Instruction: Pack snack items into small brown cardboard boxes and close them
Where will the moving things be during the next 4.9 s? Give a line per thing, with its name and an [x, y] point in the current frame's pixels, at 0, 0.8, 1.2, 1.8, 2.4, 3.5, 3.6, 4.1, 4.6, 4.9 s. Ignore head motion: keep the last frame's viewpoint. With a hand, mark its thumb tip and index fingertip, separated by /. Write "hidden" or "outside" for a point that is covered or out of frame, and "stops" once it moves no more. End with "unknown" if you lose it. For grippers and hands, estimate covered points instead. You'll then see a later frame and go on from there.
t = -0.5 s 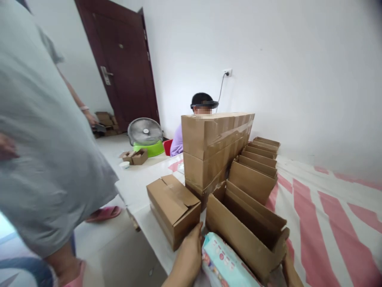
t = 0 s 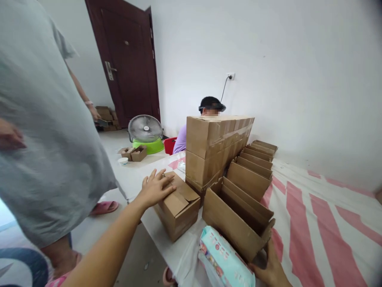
open empty cardboard box: [238, 218] [236, 196] stops
light blue wet wipes pack: [224, 258] [224, 258] [226, 237] [229, 218] stops
small taped cardboard box: [176, 204] [178, 205] [177, 206] [183, 225] outside outside outside outside outside outside
left hand: [174, 185]/[173, 177] [176, 190]/[174, 181] [177, 192]/[175, 182] [183, 207]/[181, 194] outside/[259, 275] outside/[259, 274] outside/[261, 274] outside/[257, 270] outside/[256, 269] outside/[258, 272]
right hand: [250, 259]/[263, 226] [257, 271]/[261, 240] [239, 256]/[237, 232] [240, 237]/[243, 215] outside outside/[273, 286] outside/[265, 276] outside outside outside

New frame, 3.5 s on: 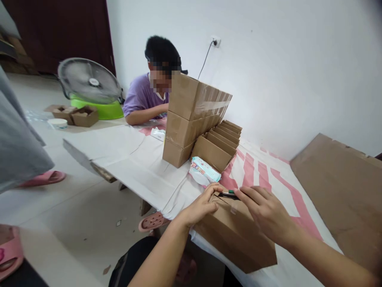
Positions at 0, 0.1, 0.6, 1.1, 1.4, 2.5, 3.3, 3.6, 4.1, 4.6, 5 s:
small taped cardboard box: [236, 231] [236, 231] [235, 229] [236, 228] [237, 229] [237, 230] [237, 230] [237, 230] [240, 233] [242, 237] [242, 236]
green utility knife: [234, 195] [229, 193] [247, 208] [294, 240] [283, 260] [296, 268] stops
left hand: [217, 209]/[225, 192] [216, 209]/[226, 192] [216, 209]/[224, 192] [218, 207]/[224, 192] [220, 208]/[224, 193] [222, 208]/[225, 193] [222, 210]/[224, 199] [222, 211]/[224, 204] [222, 216]/[226, 209] [216, 230]/[225, 225] [216, 237]/[221, 235]
right hand: [249, 202]/[234, 192] [243, 199]/[229, 191] [262, 213]/[248, 208] [305, 251]/[285, 233] [289, 263]/[275, 247] [245, 211]/[235, 207] [244, 210]/[242, 210] [241, 210]/[232, 207] [241, 210]/[234, 209] [242, 210]/[239, 215] [242, 207]/[234, 210]

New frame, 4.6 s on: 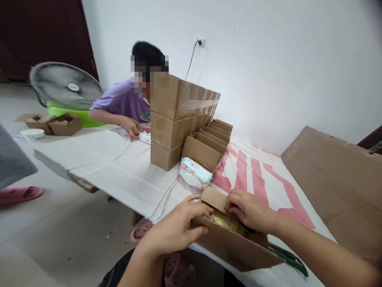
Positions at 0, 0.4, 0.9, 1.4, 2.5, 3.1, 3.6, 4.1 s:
left hand: [204, 231]/[213, 225] [205, 239]/[209, 236] [207, 237]/[210, 234] [206, 236]/[213, 234] [207, 231]/[209, 229] [208, 231]/[208, 230] [211, 229]/[207, 227] [215, 225]/[209, 222]
right hand: [232, 208]/[229, 213] [231, 205]/[223, 208] [228, 212]/[226, 211] [227, 200]/[227, 205] [227, 206]/[223, 202] [229, 195]/[226, 200] [260, 209]/[253, 212] outside

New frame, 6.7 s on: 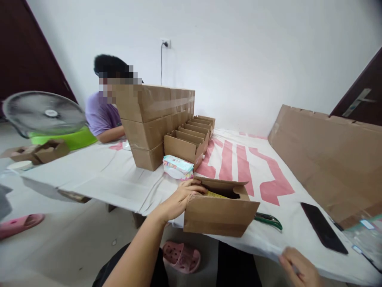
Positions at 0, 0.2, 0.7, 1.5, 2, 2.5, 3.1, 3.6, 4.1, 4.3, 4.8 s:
small taped cardboard box: [219, 209] [220, 210] [224, 210] [228, 217] [227, 212] [212, 200] [207, 192] stops
yellow snack box: [215, 195] [215, 195] [215, 195] [221, 213] [221, 204] [208, 188] [212, 165] [206, 140] [201, 132] [201, 135] [235, 130]
left hand: [198, 193]/[210, 197] [201, 197]/[212, 202] [200, 213]/[197, 204] [201, 232]/[194, 212] [201, 212]/[198, 204] [185, 183]/[187, 187] [176, 174]/[179, 163] [195, 139]/[193, 133] [196, 131]/[192, 128] [195, 134]/[191, 131] [179, 134]/[180, 132]
right hand: [278, 252]/[278, 258] [271, 209]/[264, 207] [238, 215]/[233, 204] [234, 229]/[236, 211] [236, 211]/[232, 208] [218, 192]/[216, 187] [221, 154]/[220, 147] [222, 128]/[225, 124] [210, 133]/[211, 133] [208, 136]/[209, 137] [243, 134]/[236, 129]

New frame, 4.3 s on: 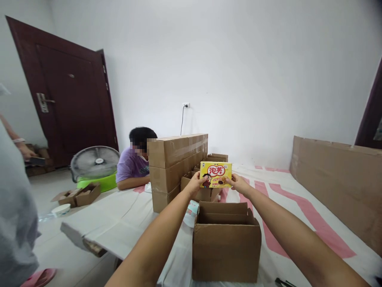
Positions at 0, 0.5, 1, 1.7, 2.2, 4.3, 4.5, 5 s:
small taped cardboard box: [226, 244] [226, 244] [227, 242] [187, 220] [186, 220] hidden hidden [199, 195]
yellow snack box: [216, 175] [249, 171] outside [196, 259] [187, 266] [198, 216] [197, 217] [192, 215]
left hand: [210, 177]/[206, 173] [196, 179]/[197, 175] [202, 281]/[196, 223] [170, 240]/[163, 223] [181, 277]/[171, 251] [194, 220]/[191, 209] [193, 221]/[189, 211] [183, 215]/[176, 209]
right hand: [222, 178]/[224, 178] [257, 176]/[249, 170] outside/[268, 278] [209, 270]/[211, 248] outside/[204, 267] unknown

